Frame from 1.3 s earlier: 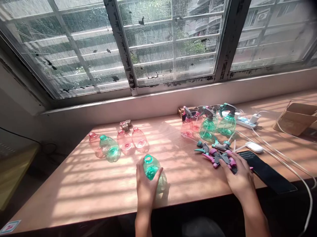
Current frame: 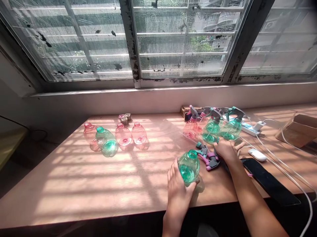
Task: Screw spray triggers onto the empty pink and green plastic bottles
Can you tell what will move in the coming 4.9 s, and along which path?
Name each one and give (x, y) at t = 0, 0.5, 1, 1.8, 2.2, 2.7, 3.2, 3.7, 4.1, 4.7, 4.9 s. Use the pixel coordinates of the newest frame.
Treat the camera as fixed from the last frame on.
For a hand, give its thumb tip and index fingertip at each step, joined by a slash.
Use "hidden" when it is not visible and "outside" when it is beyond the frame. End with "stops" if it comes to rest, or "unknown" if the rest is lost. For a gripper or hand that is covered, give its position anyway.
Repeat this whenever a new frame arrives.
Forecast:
green plastic bottle: (189, 167) (178, 161) (173, 161) (164, 166) (166, 167) (172, 167) (171, 164) (177, 164) (171, 163) (174, 162) (169, 164)
teal and grey spray trigger: (229, 144) (232, 138) (239, 171) (222, 167) (224, 166) (202, 163) (202, 166) (208, 166) (202, 167) (205, 166) (200, 169)
left hand: (194, 182)/(176, 159) (186, 170)/(166, 158) (170, 166)/(162, 162) (146, 163)/(147, 157) (147, 163)/(149, 156) (156, 161)/(158, 159) (155, 163)/(155, 154) (173, 168)/(163, 155) (172, 168)/(157, 157) (177, 170)/(161, 156) (172, 169)/(157, 159)
right hand: (217, 144)/(217, 143) (225, 135)/(228, 134) (242, 164)/(238, 165) (224, 157)/(219, 159) (226, 158)/(220, 161) (199, 160)/(193, 161) (188, 167)/(191, 167) (193, 164)/(196, 164) (187, 168)/(189, 167) (190, 165)/(191, 166) (186, 169)/(187, 169)

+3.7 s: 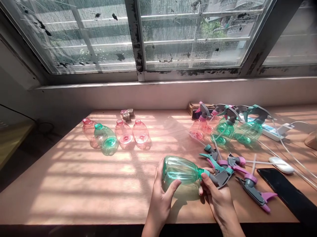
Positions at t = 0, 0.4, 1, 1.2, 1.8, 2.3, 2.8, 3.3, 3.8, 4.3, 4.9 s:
green plastic bottle: (181, 172) (175, 170) (178, 169) (172, 171) (173, 171) (177, 167) (173, 170) (178, 167) (180, 166) (177, 167) (172, 169)
teal and grey spray trigger: (218, 176) (211, 177) (216, 177) (209, 179) (211, 180) (215, 177) (212, 179) (216, 177) (218, 176) (215, 177) (209, 180)
left hand: (176, 176)/(165, 158) (175, 176)/(158, 159) (180, 179)/(163, 158) (175, 176)/(158, 161) (176, 176)/(161, 162) (178, 177)/(163, 157) (173, 172)/(163, 162) (179, 177)/(163, 160) (178, 176)/(163, 158) (175, 174)/(161, 158) (173, 172)/(161, 159)
right hand: (200, 173)/(203, 171) (192, 177)/(195, 175) (197, 174)/(197, 173) (192, 178)/(192, 176) (192, 178)/(193, 176) (196, 174)/(194, 171) (192, 177)/(192, 175) (197, 174)/(197, 170) (198, 174)/(197, 169) (196, 176)/(195, 171) (190, 179)/(189, 175)

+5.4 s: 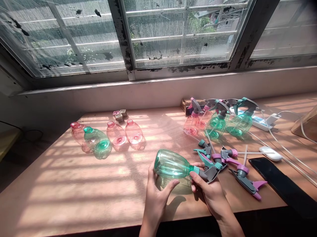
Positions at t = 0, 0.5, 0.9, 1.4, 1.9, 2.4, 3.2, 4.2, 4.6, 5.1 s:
left hand: (175, 177)/(158, 159) (172, 175)/(159, 158) (166, 171)/(156, 161) (175, 177)/(159, 158) (173, 175)/(160, 161) (170, 173)/(159, 161) (169, 172)/(155, 159) (170, 173)/(155, 158) (175, 177)/(159, 158) (171, 173)/(156, 159)
right hand: (190, 171)/(190, 167) (191, 170)/(191, 163) (186, 175)/(185, 169) (191, 171)/(193, 160) (193, 169)/(193, 161) (192, 169)/(194, 160) (185, 175)/(185, 172) (188, 172)/(189, 171) (191, 171)/(191, 169) (188, 171)/(188, 170)

